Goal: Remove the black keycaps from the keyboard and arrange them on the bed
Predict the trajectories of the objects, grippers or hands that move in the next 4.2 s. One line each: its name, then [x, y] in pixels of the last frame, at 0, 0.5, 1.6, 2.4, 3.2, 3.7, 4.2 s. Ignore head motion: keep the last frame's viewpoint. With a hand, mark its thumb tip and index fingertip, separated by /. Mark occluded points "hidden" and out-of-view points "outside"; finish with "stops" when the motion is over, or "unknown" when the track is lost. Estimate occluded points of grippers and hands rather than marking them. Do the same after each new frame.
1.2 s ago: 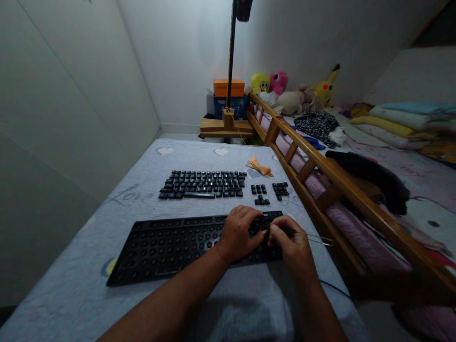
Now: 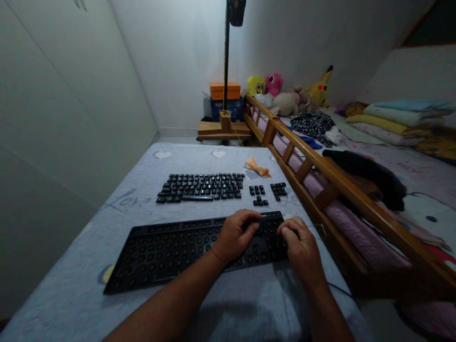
black wire keycap puller: [296, 232] [275, 230] hidden hidden hidden [313, 205] [306, 237]
black keycap: [258, 222] [262, 223] [288, 189] stops
left hand: [257, 226]/[262, 220] [258, 226]/[263, 221] [258, 232]/[264, 226] [259, 233]/[264, 228] [259, 232]/[264, 228] [259, 233]/[264, 230] [260, 237]/[265, 232]
right hand: [284, 229]/[279, 234] [267, 230]/[263, 226] [289, 192]/[289, 192] [289, 192]/[289, 193] [301, 185]/[296, 187] [314, 193]/[304, 199] [293, 234]/[292, 235]

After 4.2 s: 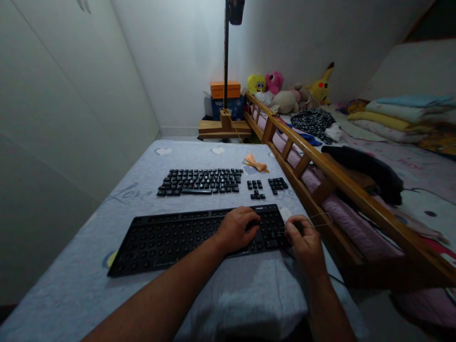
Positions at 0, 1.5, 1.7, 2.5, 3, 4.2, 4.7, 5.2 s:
black wire keycap puller: [300, 227] [291, 238] [292, 238] [295, 235] [291, 230] [287, 230] [286, 225] [283, 221]
right hand: [287, 224]/[287, 226] [282, 233]/[278, 234] [283, 234]/[279, 234] [285, 232]/[281, 230] [282, 225]/[279, 229] [278, 234]/[275, 232] [277, 230]/[275, 230] [274, 229]/[273, 229]

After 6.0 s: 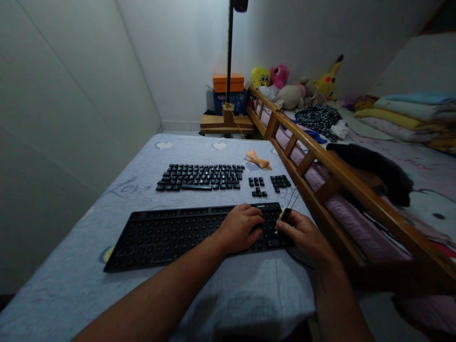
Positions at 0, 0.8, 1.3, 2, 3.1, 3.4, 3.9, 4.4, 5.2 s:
black keycap: [276, 233] [271, 227] [265, 223] [270, 215] [291, 183] [284, 189] [282, 190] stops
left hand: [262, 231]/[266, 226] [266, 232]/[268, 219] [262, 229]/[265, 222] [262, 225]/[262, 220] [257, 219]/[262, 211] [256, 219]/[262, 212] [256, 220]/[263, 216] stops
right hand: [276, 223]/[274, 220] [274, 222]/[272, 221] [269, 223]/[266, 220] [278, 214]/[274, 223] [290, 186]/[289, 185] [286, 191]/[284, 190] [284, 193]/[280, 189] [284, 191]/[281, 188] [282, 189]/[281, 189]

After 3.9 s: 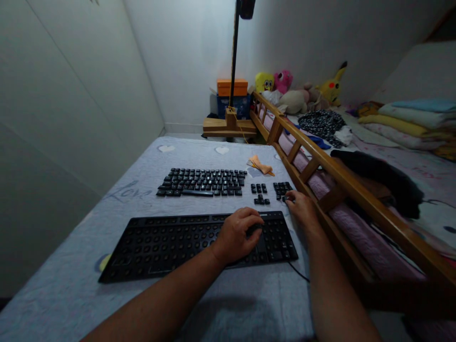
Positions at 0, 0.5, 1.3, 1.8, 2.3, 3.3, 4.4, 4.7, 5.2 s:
black wire keycap puller: hidden hidden hidden hidden hidden hidden [313, 218] [313, 237] [313, 242]
right hand: [287, 200]/[283, 197] [288, 198]/[284, 195] [285, 196]/[284, 196] [283, 196]/[283, 197] [283, 197]/[282, 198] [281, 197]/[281, 199] [320, 209]/[304, 211] [322, 222]/[303, 226] [300, 239]/[300, 235]

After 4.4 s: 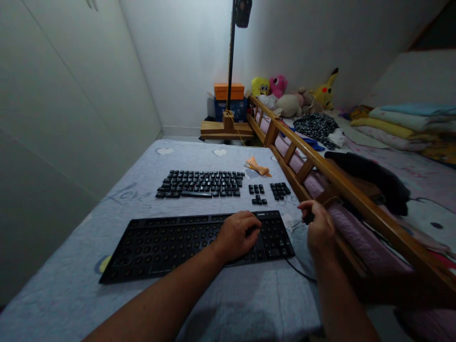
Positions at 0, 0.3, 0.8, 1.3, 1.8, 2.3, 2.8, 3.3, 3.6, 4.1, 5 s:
black wire keycap puller: [308, 216] [308, 233] [308, 238] [309, 244] [304, 248] [307, 250] [305, 250] [307, 251] [305, 248] [299, 238] [299, 238]
right hand: [314, 206]/[299, 209] [316, 219]/[299, 224] [296, 236]/[297, 233] [297, 240]/[297, 242] [293, 244]/[291, 246] [297, 245]/[293, 246] [294, 245]/[290, 246] [296, 246]/[292, 246] [295, 243]/[291, 245] [291, 236]/[288, 239] [291, 236]/[288, 240]

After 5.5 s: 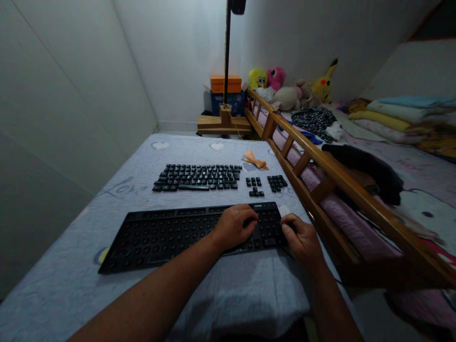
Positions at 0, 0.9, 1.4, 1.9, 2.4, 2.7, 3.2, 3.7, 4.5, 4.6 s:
black wire keycap puller: [291, 226] [287, 226] [288, 224] [286, 222] [286, 218] [286, 217] [286, 215] [289, 214] [277, 207] [277, 208]
black keycap: hidden hidden hidden hidden hidden hidden [278, 233] [279, 227] [260, 214] [260, 214]
right hand: [284, 225]/[281, 229] [279, 231]/[277, 229] [278, 230]/[277, 229] [277, 228]/[277, 230] [277, 227]/[277, 228] [277, 226]/[277, 228] [277, 225]/[277, 226] [278, 221]/[278, 224] [262, 211]/[262, 213] [262, 212]/[261, 213]

